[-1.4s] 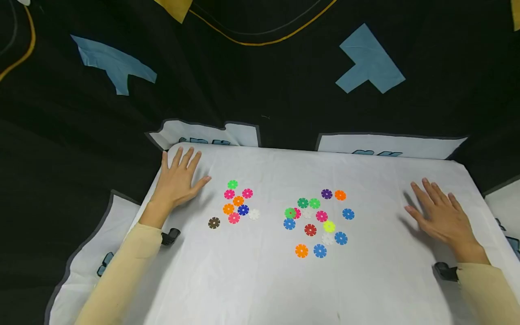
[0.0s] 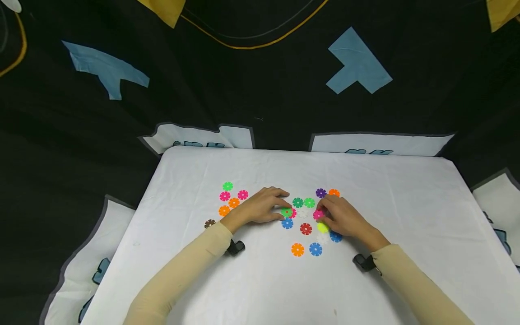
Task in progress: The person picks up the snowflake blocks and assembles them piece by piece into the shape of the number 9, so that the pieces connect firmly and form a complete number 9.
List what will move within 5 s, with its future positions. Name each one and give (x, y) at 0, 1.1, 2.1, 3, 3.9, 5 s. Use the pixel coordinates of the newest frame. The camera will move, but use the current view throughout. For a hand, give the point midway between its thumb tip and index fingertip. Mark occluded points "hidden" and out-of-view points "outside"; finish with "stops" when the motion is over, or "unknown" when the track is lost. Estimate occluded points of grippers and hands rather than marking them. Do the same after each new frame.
light green snowflake block: (287, 212) (297, 204) (297, 198) (297, 199) (290, 190) (289, 194)
pink snowflake block: (318, 215) (308, 204) (307, 201) (307, 199) (299, 194) (298, 196)
white snowflake block: (304, 212) hidden hidden hidden hidden (310, 198)
left hand: (282, 213) (292, 205) (291, 197) (293, 198) (285, 189) (289, 195)
right hand: (311, 215) (303, 204) (302, 201) (300, 201) (299, 215) (306, 195)

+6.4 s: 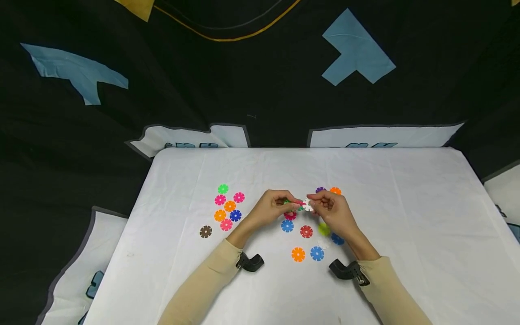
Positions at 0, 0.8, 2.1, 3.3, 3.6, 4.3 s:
pink snowflake block: (297, 202) (292, 196) (288, 200) stops
white snowflake block: (307, 205) (301, 200) (297, 198) (295, 200) stops
light green snowflake block: hidden (315, 206) (307, 201) (305, 202) (304, 199) (302, 197)
orange snowflake block: (336, 191) (336, 191) (336, 191) (336, 196) (340, 197) (314, 201)
right hand: (302, 199) (307, 206) (302, 204) (327, 195) (331, 198) (307, 199)

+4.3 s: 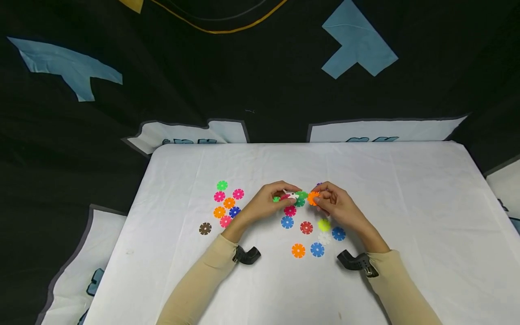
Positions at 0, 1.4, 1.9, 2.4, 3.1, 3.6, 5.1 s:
light green snowflake block: (276, 200) (278, 198) (280, 213) (277, 217) (276, 219) stops
pink snowflake block: (284, 197) hidden hidden hidden hidden hidden (280, 213)
white snowflake block: (292, 195) hidden (286, 194) (286, 197) (281, 196) (281, 199) (283, 208)
light green snowflake block: (301, 194) hidden (297, 195) (295, 197) (292, 196) (291, 198) (288, 195)
orange snowflake block: (314, 198) (310, 199) (307, 195) (305, 196) (300, 192) (299, 196) (293, 192)
purple snowflake block: (318, 185) (318, 185) (318, 185) (328, 195) (312, 195) (308, 197) (303, 191)
neon yellow snowflake block: (324, 225) (324, 225) (324, 225) (324, 225) (324, 225) (324, 225) (325, 211)
right hand: (307, 196) (302, 195) (321, 186) (320, 195) (306, 196) (304, 201) (316, 214)

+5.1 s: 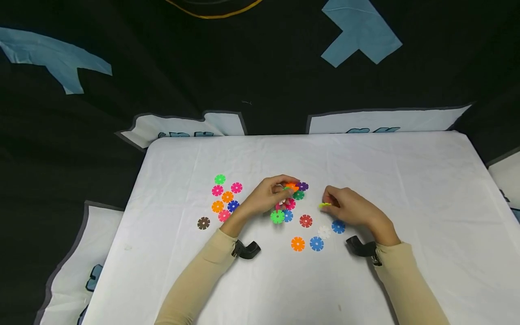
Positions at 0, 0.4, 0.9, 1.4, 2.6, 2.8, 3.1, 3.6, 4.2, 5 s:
light green snowflake block: (277, 217) (277, 220) (275, 222) (277, 226) (278, 228) (284, 229) (284, 231) (282, 232) (281, 235) (286, 231)
pink snowflake block: (279, 208) (278, 211) (276, 212) (277, 216) (276, 217) (279, 219) stops
white snowflake block: (282, 202) (282, 204) (280, 205) (282, 208) (274, 208) (275, 210) (275, 212) (274, 214) stops
light green snowflake block: (287, 190) hidden hidden hidden hidden hidden hidden hidden hidden (272, 206)
orange snowflake block: (292, 187) (293, 188) (293, 190) (293, 190) (281, 189) (279, 190) (280, 192) (280, 192) (281, 194) (275, 199)
purple snowflake block: (303, 186) (305, 190) (303, 193) (304, 193) (290, 187) (288, 187) (289, 189) (289, 189) (290, 192) hidden
neon yellow snowflake block: (325, 205) (320, 189) (315, 191) (314, 193) (300, 183) (298, 184) (298, 186) (299, 188) (299, 190) (285, 181)
red snowflake block: (306, 220) (306, 220) (306, 220) (306, 220) (311, 212) (313, 199) (312, 191) (309, 190) (309, 192) (296, 184)
right hand: (316, 208) (309, 189) (305, 191) (303, 192) (302, 214) (306, 202) (309, 193) (304, 192) (301, 196) (296, 199)

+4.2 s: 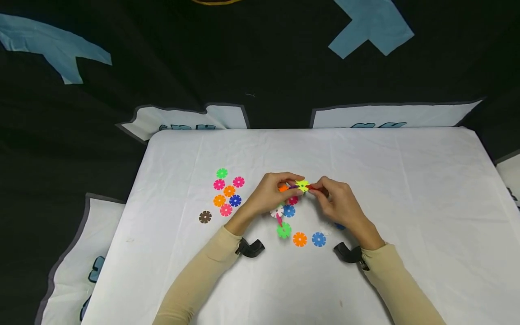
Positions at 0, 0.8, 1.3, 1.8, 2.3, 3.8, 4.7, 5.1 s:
orange snowflake block: (284, 190) (278, 195) (278, 195) (278, 195) (279, 198) hidden (278, 202) (277, 201)
neon yellow snowflake block: (302, 186) (288, 176) (286, 178) stops
red snowflake block: (313, 188) (300, 179) (300, 180) (300, 181) (302, 185) (300, 186) (299, 185) (297, 182)
dark green snowflake block: (304, 193) (306, 194) (313, 196) (315, 185) (313, 186) (307, 190) (309, 185) (307, 182)
left hand: (296, 186) (289, 179) stops
right hand: (304, 192) (298, 195) (305, 197) (309, 182) (306, 182) (301, 185) (289, 205) (290, 207)

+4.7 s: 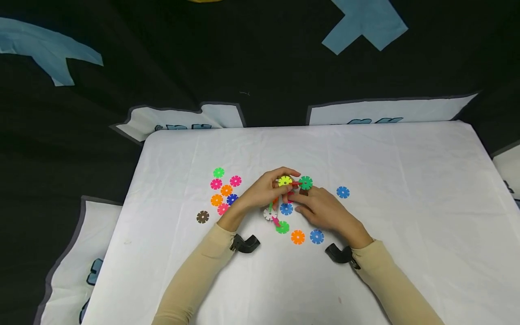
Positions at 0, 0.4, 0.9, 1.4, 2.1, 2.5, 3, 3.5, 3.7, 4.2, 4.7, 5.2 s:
light green snowflake block: (282, 227) (284, 227) (287, 226) (291, 232) (289, 236) (291, 235) (284, 233) (282, 227) (293, 226) (297, 232) (296, 235) (290, 237)
pink snowflake block: (276, 221) (277, 221) (279, 220) (281, 225) (281, 229) (281, 228) (275, 227) (273, 222) (282, 224) (286, 230) (286, 232) (280, 234)
white snowflake block: (270, 214) (270, 214) (272, 214) (274, 219) (273, 223) (273, 223) (267, 221) (265, 217) (272, 221) (276, 227) (276, 229) (271, 229)
light green snowflake block: (271, 206) (270, 206) (271, 205) (272, 210) (272, 214) (271, 214) (266, 212) (261, 209) (268, 213) (271, 218) (271, 221) (267, 220)
orange snowflake block: (275, 200) (274, 200) (273, 198) (272, 202) (271, 206) (272, 207) (265, 205) (260, 200) (263, 204) (266, 208) stops
neon yellow snowflake block: (284, 181) (283, 179) (278, 177) (279, 180) (279, 183) (278, 184) (273, 182) (267, 180) (268, 181) (272, 190) (273, 194) (273, 196)
red snowflake block: (296, 183) (294, 180) (289, 176) (289, 179) (289, 181) (288, 183) (282, 180) (277, 176) (276, 177) hidden hidden hidden
dark green snowflake block: (306, 182) (304, 180) (299, 175) (299, 177) (299, 180) (297, 182) (292, 178) (286, 173) (285, 174) (285, 178) stops
pink snowflake block: (289, 199) (299, 205) (315, 192) (313, 180) (311, 182) (309, 186) (302, 182) (295, 175) (295, 174) (297, 179) (297, 183) (296, 186)
light blue snowflake block: (286, 209) (286, 209) (286, 209) (286, 209) (286, 209) (286, 209) (286, 209) (290, 209) (293, 210) (304, 200) (309, 187) (307, 188)
right hand: (286, 203) (288, 205) (303, 194) (305, 181) (300, 183) (300, 188) (302, 185) (285, 213) (284, 210) (300, 198) (304, 183) (302, 183)

